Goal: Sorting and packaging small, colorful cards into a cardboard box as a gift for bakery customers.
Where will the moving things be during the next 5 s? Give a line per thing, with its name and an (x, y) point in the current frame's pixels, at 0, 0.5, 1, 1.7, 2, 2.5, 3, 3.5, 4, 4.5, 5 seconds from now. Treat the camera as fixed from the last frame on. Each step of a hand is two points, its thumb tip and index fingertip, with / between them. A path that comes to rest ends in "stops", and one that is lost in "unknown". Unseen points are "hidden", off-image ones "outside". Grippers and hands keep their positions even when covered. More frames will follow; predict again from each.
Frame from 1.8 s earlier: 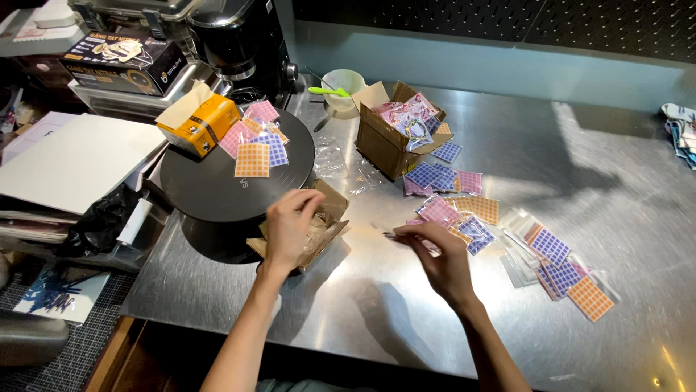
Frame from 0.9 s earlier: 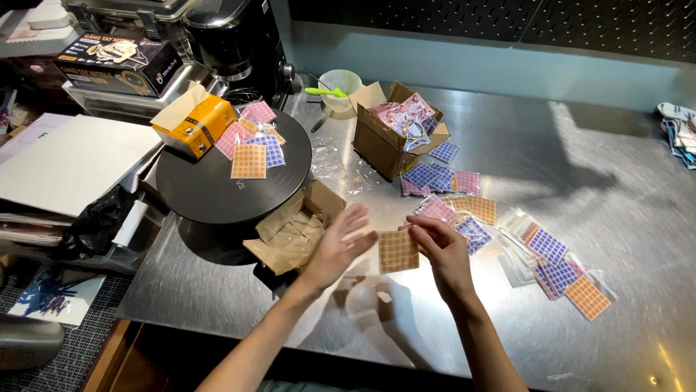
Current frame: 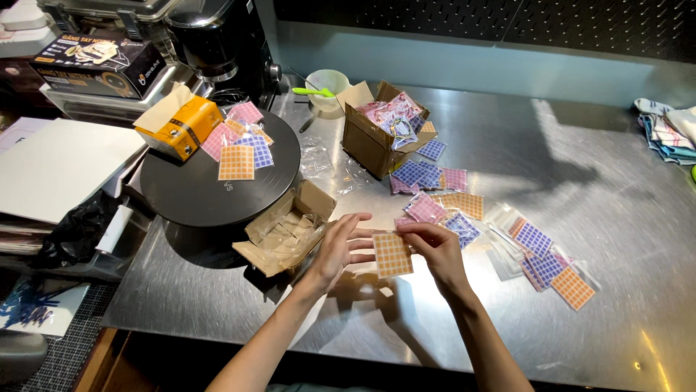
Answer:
orange grid card in clear sleeve: (393, 255) (384, 254) (378, 254) (371, 258) (371, 264) (405, 229) (389, 206) stops
orange grid card in clear sleeve: (236, 162) (236, 162) (236, 162) (236, 162) (236, 162) (236, 162) (231, 162) (354, 212) (372, 220) (388, 226) (395, 239)
left hand: (354, 217)/(367, 216) (379, 241)/(379, 226) (369, 228)/(372, 226) (372, 244)/(366, 231) (373, 246)/(368, 234) (345, 223)/(347, 205) (244, 167)/(208, 147) (344, 219)/(347, 208) (387, 215)/(392, 203) (398, 209)/(395, 204) (403, 217)/(405, 214)
right hand: (401, 233)/(398, 224) (398, 231)/(392, 223) (391, 236)/(385, 231) (389, 237)/(382, 222) (375, 246)/(383, 220) (414, 221)/(419, 208) (401, 225)/(407, 206) (363, 216)/(386, 190) (386, 205)/(384, 198) (386, 211)/(383, 209) (398, 221)/(394, 214)

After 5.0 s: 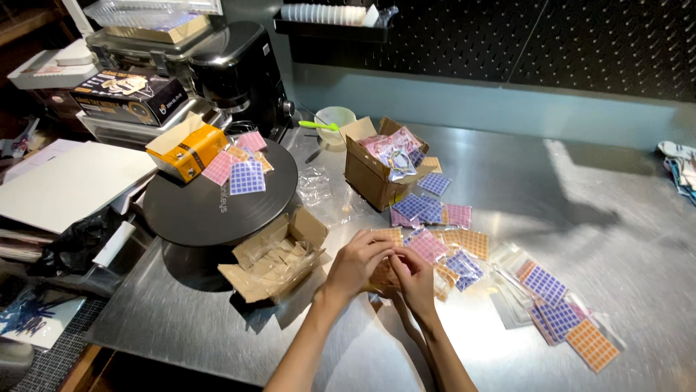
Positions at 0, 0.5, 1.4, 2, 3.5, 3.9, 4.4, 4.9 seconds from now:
orange grid card in clear sleeve: (383, 273) (375, 269) (394, 266) (390, 269) (382, 272) (380, 274) (370, 275) (364, 279)
left hand: (393, 251)/(395, 248) (380, 255)/(384, 255) (278, 258)/(285, 240) (275, 252)/(278, 226) (356, 258)/(343, 235) (382, 251)/(382, 244) (361, 254)/(369, 242) (370, 263)/(366, 243)
right hand: (389, 255)/(386, 248) (378, 262)/(375, 257) (412, 245)/(407, 237) (404, 248)/(400, 239) (399, 252)/(395, 242) (390, 253)/(391, 244) (388, 261)/(386, 255) (383, 265)/(378, 262)

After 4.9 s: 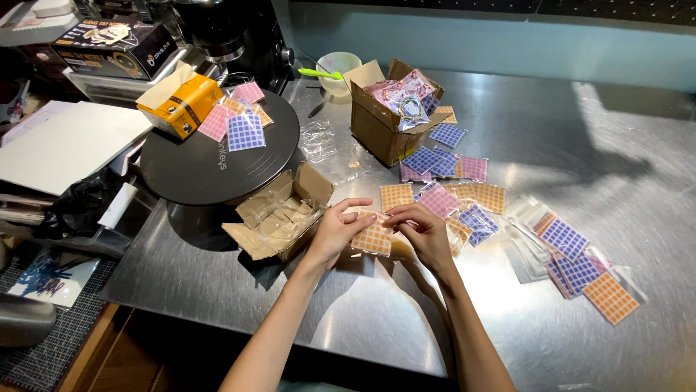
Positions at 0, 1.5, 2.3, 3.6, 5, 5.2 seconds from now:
orange grid card in clear sleeve: (373, 236) (439, 194) stops
blue grid card in clear sleeve: (246, 132) (245, 135) (394, 236) (402, 217) (392, 230) (388, 231)
left hand: (380, 220)/(375, 200) (249, 143)/(225, 132) (391, 228)/(401, 222) (297, 205)/(295, 187) (382, 225)/(352, 189) (399, 227)/(391, 208)
right hand: (394, 222)/(388, 219) (437, 205)/(453, 185) (397, 211)/(394, 207) (424, 202)/(417, 194) (412, 208)/(405, 199) (409, 210)/(402, 202)

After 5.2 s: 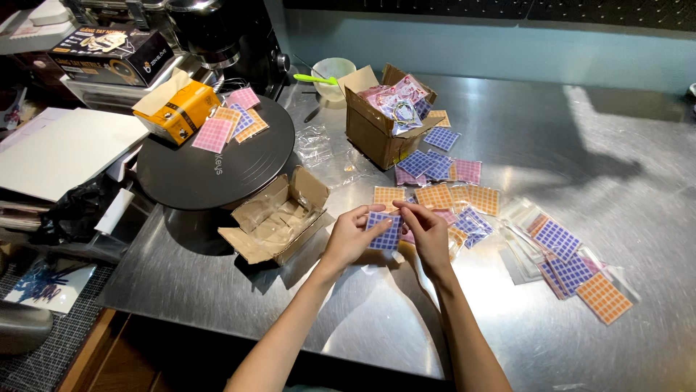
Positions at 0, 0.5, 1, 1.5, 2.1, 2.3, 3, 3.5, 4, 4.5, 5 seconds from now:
blue grid card in clear sleeve: (383, 231) (376, 239) (373, 234) (368, 236) (370, 235) (371, 236) (402, 227) (394, 229) stops
pink grid card in clear sleeve: (212, 135) (212, 135) (212, 135) (212, 135) (212, 135) (212, 135) (213, 134) (356, 218) (373, 261) (375, 263) (378, 266)
left hand: (393, 227)/(386, 208) (374, 220)/(374, 208) (362, 214)/(369, 203) (365, 213)/(366, 207) (374, 221)/(372, 215) (371, 224)/(374, 215) (226, 148)/(217, 144) (360, 235)/(357, 228) (381, 235)/(388, 229) (368, 257)/(372, 260) (353, 237)/(357, 231)
right hand: (403, 210)/(397, 202) (385, 219)/(386, 203) (387, 221)/(383, 214) (388, 223)/(384, 221) (384, 220)/(389, 195) (380, 227)/(387, 201) (419, 214)/(430, 194) (366, 218)/(371, 208) (380, 239)/(379, 224) (378, 257)/(375, 264) (383, 250)/(376, 236)

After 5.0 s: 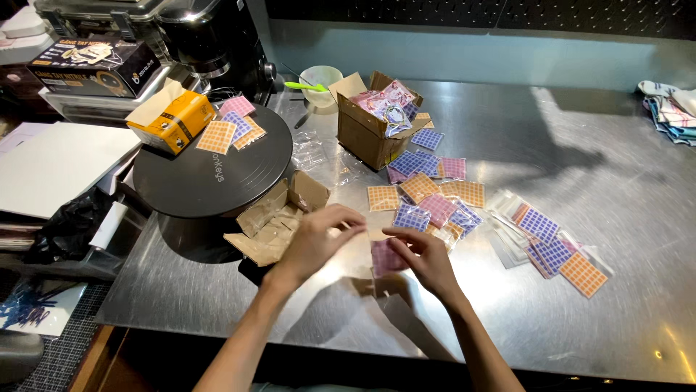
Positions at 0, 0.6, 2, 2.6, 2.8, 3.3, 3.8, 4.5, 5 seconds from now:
pink grid card in clear sleeve: (388, 256) hidden (395, 238) (390, 236) (390, 246) (385, 247) (377, 250) (396, 212) (412, 197)
left hand: (362, 232)/(366, 226) (372, 256)/(379, 253) (288, 233)/(302, 194) (366, 213)/(360, 197) (397, 229)/(395, 213) (376, 223)/(380, 214) (378, 232)/(370, 213) (303, 170)/(308, 152) (214, 144)/(214, 142)
right hand: (388, 243)/(381, 231) (381, 261)/(376, 268) (399, 221)/(395, 212) (397, 220)/(396, 211) (393, 224)/(393, 216) (402, 229)/(396, 219) (395, 235)/(385, 229) (419, 211)/(423, 199) (408, 210)/(408, 198)

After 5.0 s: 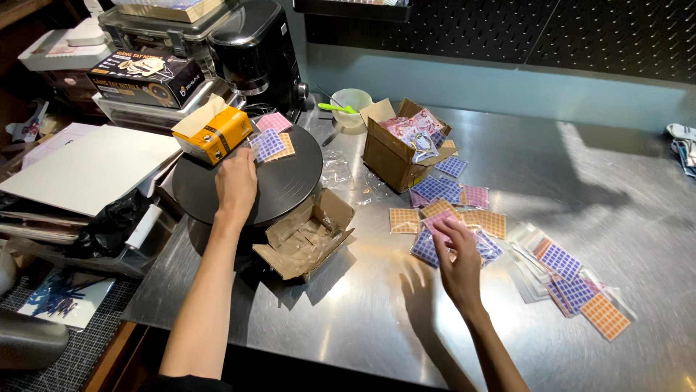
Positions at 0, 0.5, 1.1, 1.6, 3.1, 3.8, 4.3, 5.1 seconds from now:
orange grid card in clear sleeve: (241, 150) (402, 232) (409, 268) (411, 276) (434, 264) (426, 269) (418, 272) (405, 267)
left hand: (250, 158)/(250, 156) (406, 250)/(403, 233) (409, 241)/(416, 238) (415, 246)/(420, 241) (306, 240)/(308, 237) (383, 237)/(375, 216) (415, 253)/(413, 241) (386, 239)/(399, 229)
right hand: (433, 236)/(434, 224) (416, 227)/(411, 219) (412, 251)/(408, 240) (420, 249)/(414, 239) (447, 244)/(440, 234) (438, 241)/(429, 237) (433, 245)/(426, 238) (424, 255)/(420, 250)

